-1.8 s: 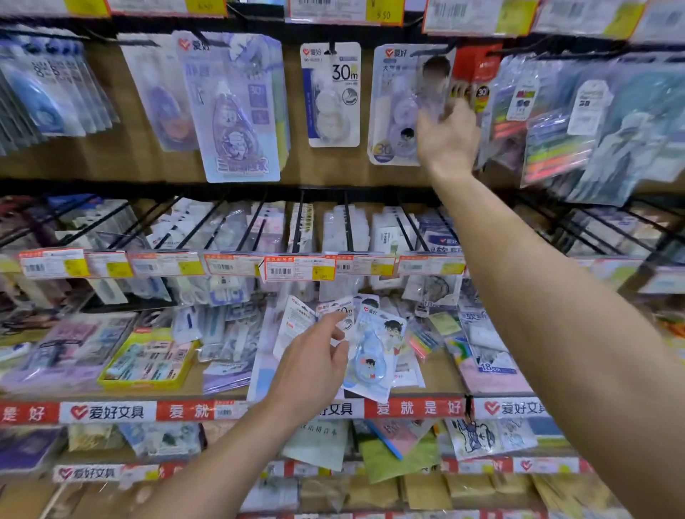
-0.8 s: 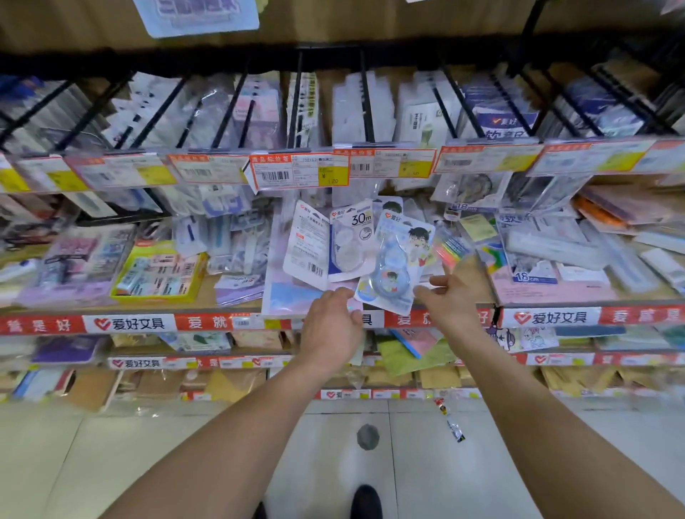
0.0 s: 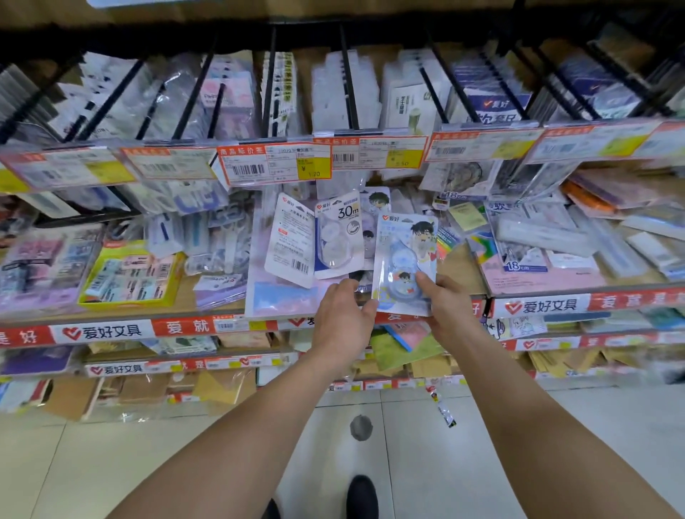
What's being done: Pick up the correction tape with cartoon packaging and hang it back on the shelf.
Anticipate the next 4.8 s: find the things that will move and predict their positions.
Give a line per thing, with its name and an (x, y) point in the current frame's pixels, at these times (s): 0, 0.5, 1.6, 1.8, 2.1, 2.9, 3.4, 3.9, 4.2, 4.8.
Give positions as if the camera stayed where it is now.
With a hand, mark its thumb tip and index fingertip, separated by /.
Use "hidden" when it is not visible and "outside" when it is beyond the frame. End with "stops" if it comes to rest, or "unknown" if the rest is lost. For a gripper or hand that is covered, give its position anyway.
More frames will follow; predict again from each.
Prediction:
blue cartoon correction tape pack: (405, 264) (393, 299) (344, 300) (347, 296) (354, 285) (386, 295) (358, 284) (344, 265) (350, 241) (337, 217)
purple cartoon correction tape pack: (375, 212) (375, 212) (403, 237) (410, 246) (431, 257) (457, 304) (502, 299) (645, 44) outside outside
left hand: (373, 296)/(357, 282) (383, 309)/(378, 304) (334, 312)/(330, 304) (338, 306)/(334, 300) (347, 299)/(343, 292) (370, 321)/(367, 305) (342, 317)/(337, 292) (328, 300)/(324, 273) (331, 277)/(328, 248) (318, 256)/(314, 233)
right hand: (413, 275)/(414, 281) (432, 299)/(408, 309) (415, 268)/(427, 280) (425, 279)/(440, 279) (438, 300)/(443, 288) (435, 309)/(411, 306) (488, 273)/(495, 301) (580, 71)/(569, 91) outside outside

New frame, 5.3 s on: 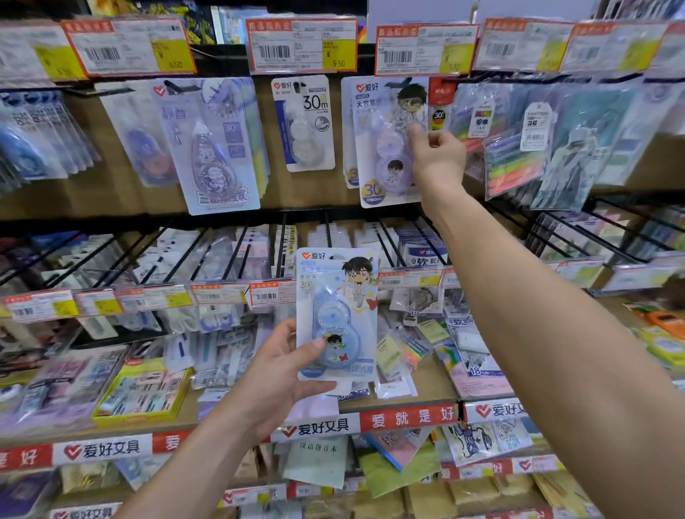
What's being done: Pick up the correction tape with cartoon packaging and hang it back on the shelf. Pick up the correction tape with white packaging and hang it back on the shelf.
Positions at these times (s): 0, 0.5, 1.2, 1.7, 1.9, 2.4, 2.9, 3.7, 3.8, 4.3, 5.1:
blue cartoon correction tape pack: (336, 314) (351, 268) (407, 193) (396, 148) (397, 144) (404, 152) (388, 144) (383, 167) stops
purple cartoon correction tape pack: (391, 141) (351, 135) (351, 135) (351, 135) (351, 135) (351, 135) (351, 135) hidden hidden hidden hidden
left hand: (323, 341)/(321, 326) (337, 295)/(335, 281) (336, 288)/(319, 252) (327, 308)/(313, 260) (325, 306)/(311, 259) (321, 292)/(311, 258) (322, 300)/(312, 260) (324, 369)/(323, 349) (317, 380)/(316, 365) (301, 413)/(298, 402) (301, 381)/(263, 360)
right hand: (414, 124)/(417, 147) (418, 146)/(421, 159) (433, 200)/(430, 192) (418, 158)/(417, 152) (420, 156)/(419, 154) (429, 158)/(428, 155) (411, 148)/(409, 153) (411, 190)/(420, 184) (411, 214)/(411, 208) (388, 325)/(385, 331) (343, 377)/(354, 382)

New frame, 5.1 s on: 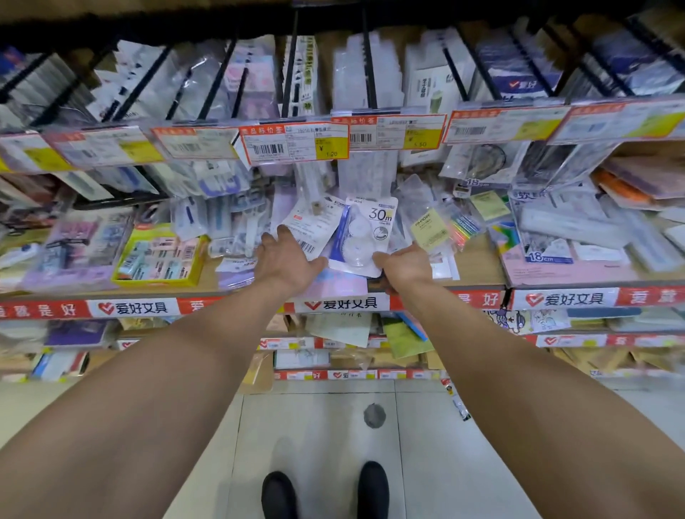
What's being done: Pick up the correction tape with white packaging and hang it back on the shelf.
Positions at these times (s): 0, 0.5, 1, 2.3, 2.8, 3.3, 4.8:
white 30m correction tape pack: (363, 237) (373, 239) (411, 287) outside outside outside outside
white 30m correction tape pack: (312, 227) (299, 235) hidden hidden hidden hidden hidden
left hand: (326, 258)/(283, 232) (324, 275)/(270, 246) (324, 342)/(304, 317) (174, 281)/(263, 261) (173, 243)/(269, 233) (167, 243)/(268, 221) (200, 223)/(286, 212)
right hand: (375, 256)/(388, 263) (396, 268)/(389, 261) (440, 321)/(430, 308) (466, 15)/outside outside outside outside

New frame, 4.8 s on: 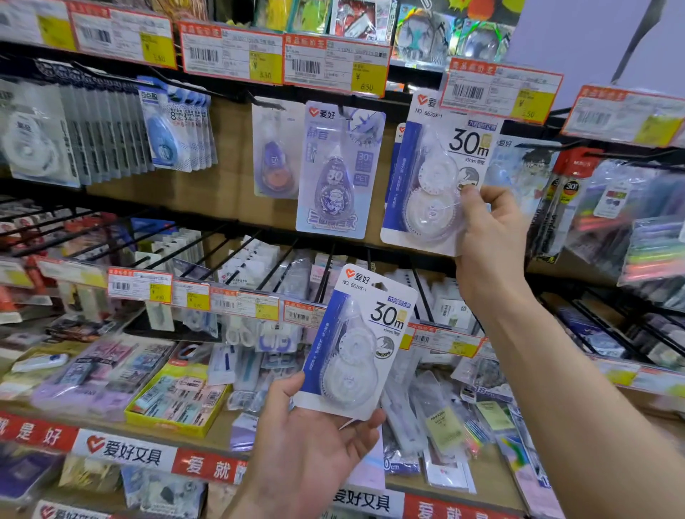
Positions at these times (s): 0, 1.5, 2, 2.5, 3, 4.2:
white 30m correction tape pack: (439, 177) (442, 196) (463, 196) (441, 184) (437, 173) (437, 173)
white 30m correction tape pack: (355, 342) (356, 341) (368, 340) (373, 331) (392, 292) (448, 191)
left hand: (311, 373)/(365, 379) (308, 369)/(365, 375) (321, 365)/(376, 374) (324, 358)/(379, 365) (343, 314)/(394, 320) (376, 345)/(365, 316)
right hand: (466, 181)/(466, 195) (479, 198)/(482, 197) (476, 200)/(479, 199) (451, 187)/(453, 191) (445, 202)/(450, 206) (471, 192)/(468, 192)

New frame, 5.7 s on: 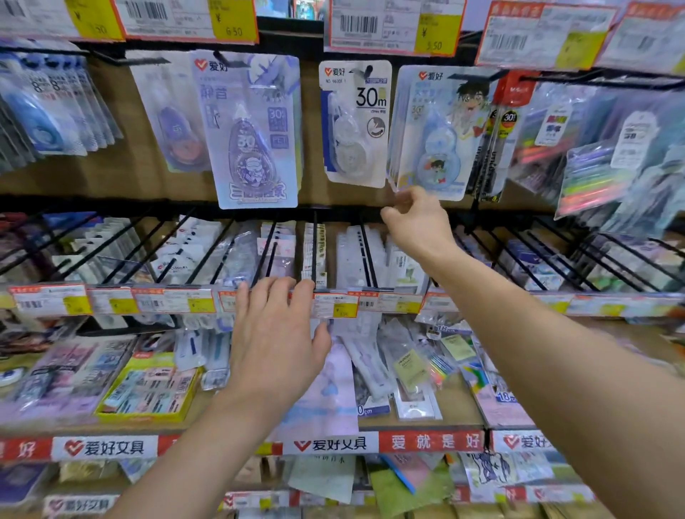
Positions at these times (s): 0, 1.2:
blue cartoon correction tape pack: (444, 134) (447, 109)
right hand: (388, 205)/(394, 197) (408, 150)/(486, 137)

